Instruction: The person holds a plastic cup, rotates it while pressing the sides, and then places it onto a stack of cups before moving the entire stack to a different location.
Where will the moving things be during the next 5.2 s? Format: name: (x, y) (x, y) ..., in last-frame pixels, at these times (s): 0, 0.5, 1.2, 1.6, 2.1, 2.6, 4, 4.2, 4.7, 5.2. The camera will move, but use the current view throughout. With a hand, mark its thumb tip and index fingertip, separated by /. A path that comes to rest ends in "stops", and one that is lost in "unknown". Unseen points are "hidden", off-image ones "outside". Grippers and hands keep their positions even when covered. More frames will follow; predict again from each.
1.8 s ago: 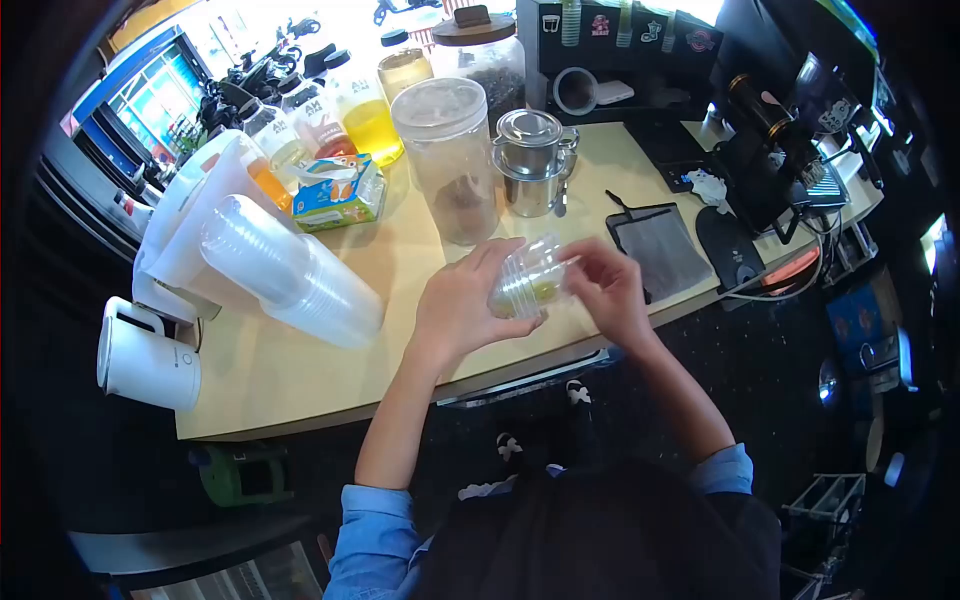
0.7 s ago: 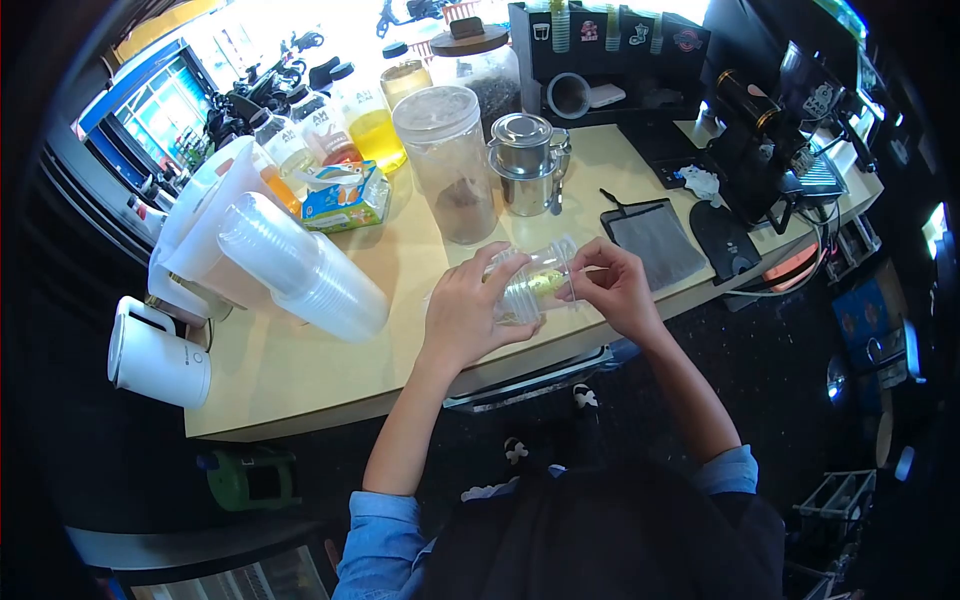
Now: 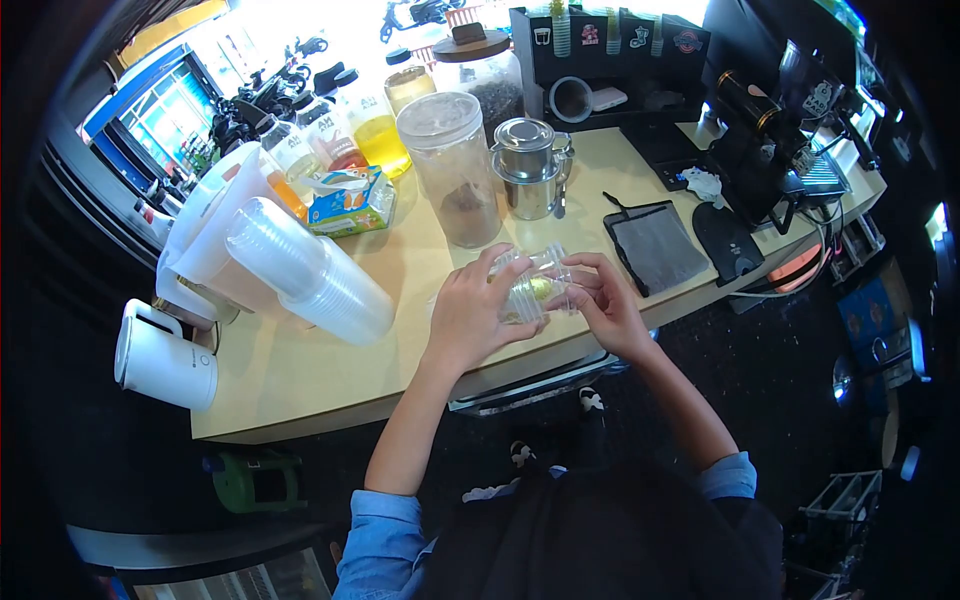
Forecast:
stack of clear plastic cups with yellow logo: (528, 286) (519, 285) (511, 281) (510, 275) (499, 277) (486, 297) (510, 303) (510, 304) (496, 311) (509, 301)
left hand: (537, 324)/(526, 265) (536, 322)/(525, 259) (511, 314)/(499, 261) (506, 304)/(490, 256) (509, 306)/(487, 253) (492, 337)/(463, 273) (507, 337)/(491, 286) stops
right hand: (568, 292)/(563, 261) (545, 295)/(541, 268) (554, 262)/(548, 247) (562, 277)/(547, 237) (533, 285)/(521, 246) (501, 298)/(503, 269) (560, 286)/(547, 263) (551, 289)/(537, 257) (529, 303)/(512, 281) (547, 291)/(539, 248)

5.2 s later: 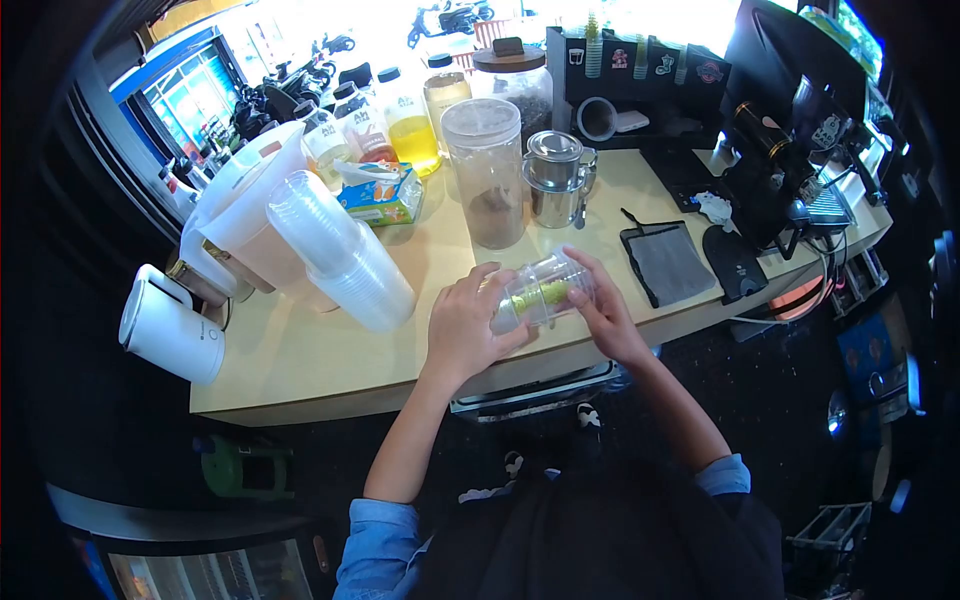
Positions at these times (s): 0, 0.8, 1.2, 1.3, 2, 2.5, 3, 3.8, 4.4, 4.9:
stack of clear plastic cups with yellow logo: (537, 292) (509, 295) (519, 283) (523, 282) (637, 100) outside (643, 15) (639, 25) stops
left hand: (525, 327)/(511, 279) (488, 339)/(458, 279) (513, 315)/(466, 254) (519, 306)/(465, 251) (667, 125)/(598, 43) outside (647, 15)/outside (663, 73)/(640, 58) (368, 313)/(297, 295) (384, 300)/(315, 257)
right hand: (569, 290)/(564, 250) (546, 288)/(543, 262) (547, 282)/(550, 252) (551, 283)/(558, 245) (649, 149)/(662, 115) (674, 30)/(680, 27) (664, 35)/(671, 31) (661, 10)/(660, 21) (370, 295)/(374, 194) (344, 309)/(343, 216)

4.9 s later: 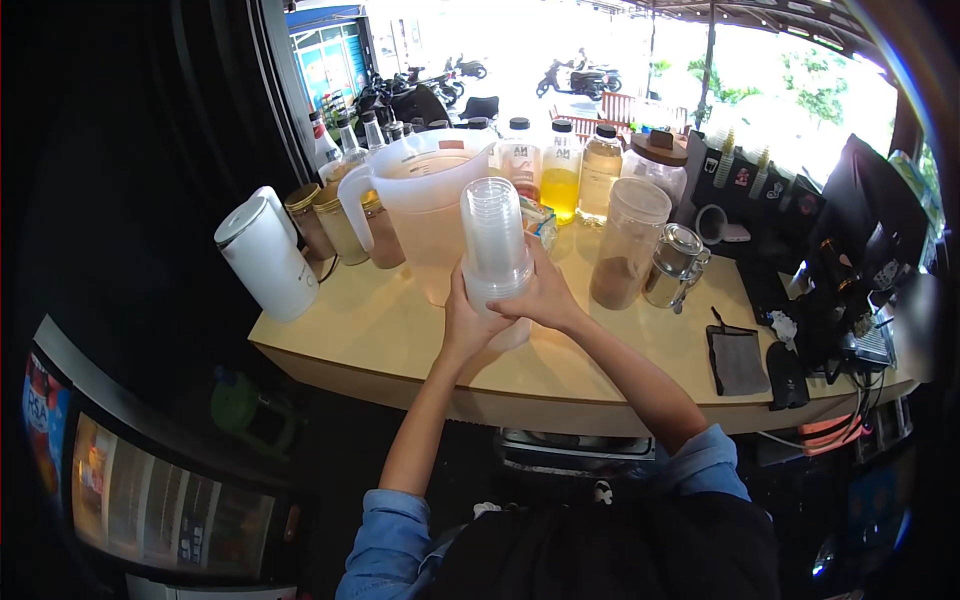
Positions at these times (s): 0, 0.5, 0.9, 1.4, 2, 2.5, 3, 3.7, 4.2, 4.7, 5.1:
stack of clear plastic cups with yellow logo: (494, 235) (502, 187) (608, 199) (632, 338) (639, 318) (707, 278) (817, 139) (791, 160) stops
left hand: (521, 314)/(469, 254) (518, 314)/(472, 261) (522, 327)/(477, 286) (621, 368)/(640, 304) (632, 355)/(618, 289) (699, 305)/(668, 251) (816, 140)/(796, 92) (796, 166)/(794, 139) (794, 172)/(795, 135) (791, 268)/(789, 251) (539, 334)/(509, 296)
right hand: (493, 306)/(514, 231) (485, 263)/(520, 189) (602, 280)/(620, 201) (661, 339)/(640, 369) (672, 329)/(660, 327) (739, 306)/(731, 299) (808, 239)/(817, 221) (802, 273)/(805, 252) (793, 274)/(795, 255) (771, 264)/(764, 255) (556, 346)/(552, 299)

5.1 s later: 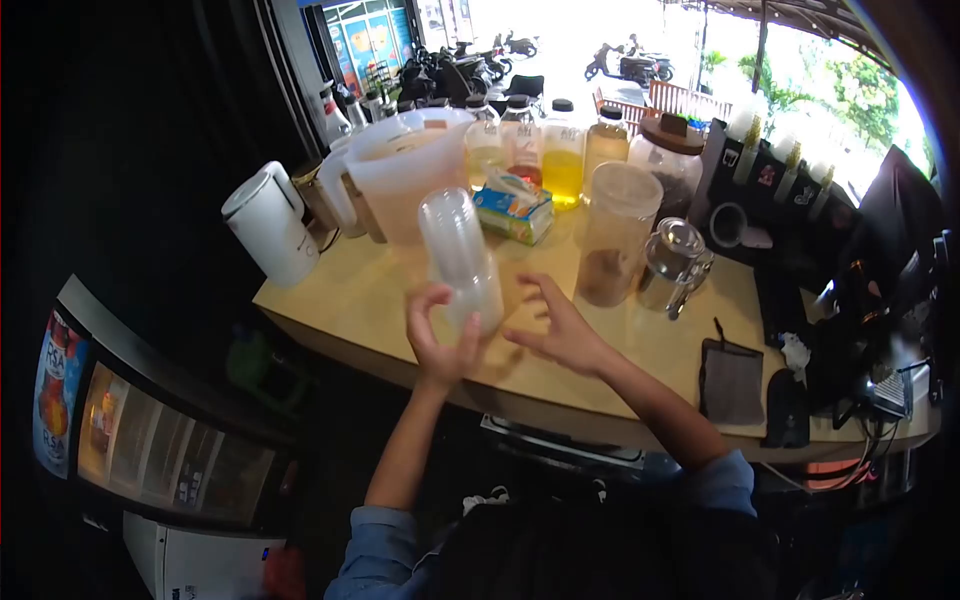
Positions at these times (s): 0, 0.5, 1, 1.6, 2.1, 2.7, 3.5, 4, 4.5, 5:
stack of clear plastic cups with yellow logo: (454, 243) (455, 253) (455, 184) (569, 296) (588, 359) (604, 347) (610, 349) (605, 350) (600, 343) (592, 347)
left hand: (489, 325)/(456, 284) (482, 323)/(429, 259) (480, 320)/(427, 262) (524, 365)/(503, 312) (576, 400)/(611, 326) (606, 389)/(625, 318) (602, 387)/(623, 325) (602, 387)/(621, 327) (584, 384)/(598, 299) (564, 377)/(569, 322)
right hand: (509, 340)/(516, 290) (446, 312)/(476, 236) (432, 261)/(474, 182) (581, 358)/(567, 312) (627, 332)/(587, 368) (626, 369)/(639, 351) (635, 387)/(646, 361) (618, 376)/(631, 351) (628, 368)/(638, 343) (634, 366)/(639, 347)

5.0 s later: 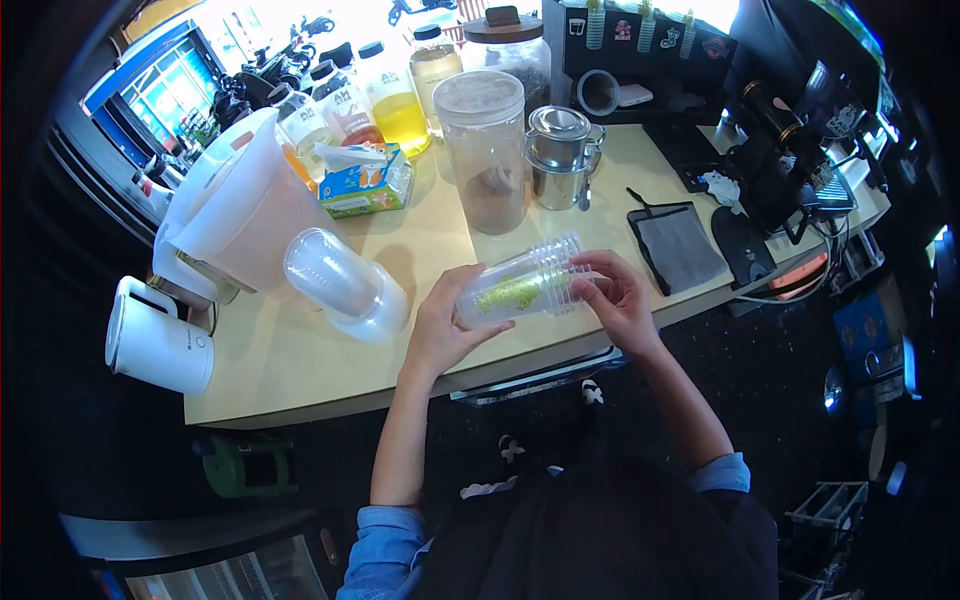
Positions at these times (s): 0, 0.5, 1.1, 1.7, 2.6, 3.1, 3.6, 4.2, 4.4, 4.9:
left hand: (508, 327)/(481, 269) (507, 326)/(482, 269) (500, 319)/(467, 268) (488, 310)/(460, 268) (488, 313)/(461, 270) (478, 306)/(455, 274) (486, 313)/(459, 275) (506, 333)/(474, 280) (505, 333)/(474, 278) (504, 331)/(479, 284)
right hand: (577, 282)/(571, 259) (566, 293)/(564, 267) (576, 287)/(572, 265) (577, 283)/(567, 254) (569, 279)/(562, 243) (584, 269)/(578, 237) (565, 278)/(557, 251) (553, 286)/(547, 260) (550, 294)/(544, 259) (550, 294)/(544, 262)

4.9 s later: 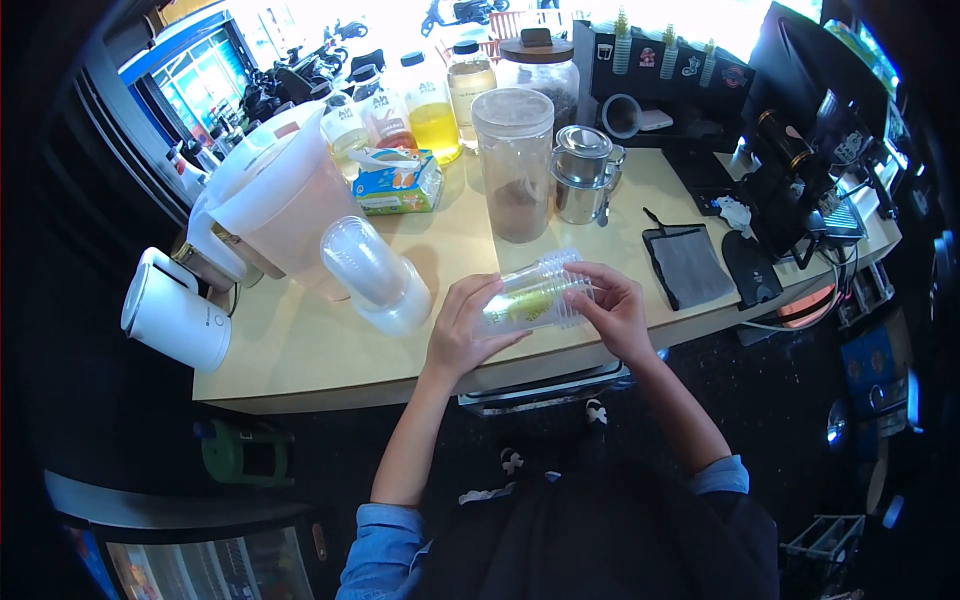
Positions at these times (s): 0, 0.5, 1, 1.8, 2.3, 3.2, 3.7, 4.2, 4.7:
stack of clear plastic cups with yellow logo: (528, 295) (529, 285) (527, 282) (528, 279) (548, 282) (644, 261) (613, 271) stops
left hand: (521, 330)/(502, 282) (516, 325)/(484, 272) (513, 324)/(478, 273) (517, 315)/(486, 267) (572, 314)/(552, 240) (662, 293)/(642, 222) (596, 309)/(568, 260) (594, 298)/(565, 260) (605, 307)/(576, 249)
right hand: (567, 296)/(563, 267) (577, 287)/(573, 260) (574, 282)/(569, 253) (582, 270)/(577, 234) (578, 292)/(569, 253) (652, 274)/(646, 243) (647, 272)/(647, 241) (668, 253)/(655, 225) (653, 266)/(648, 239)

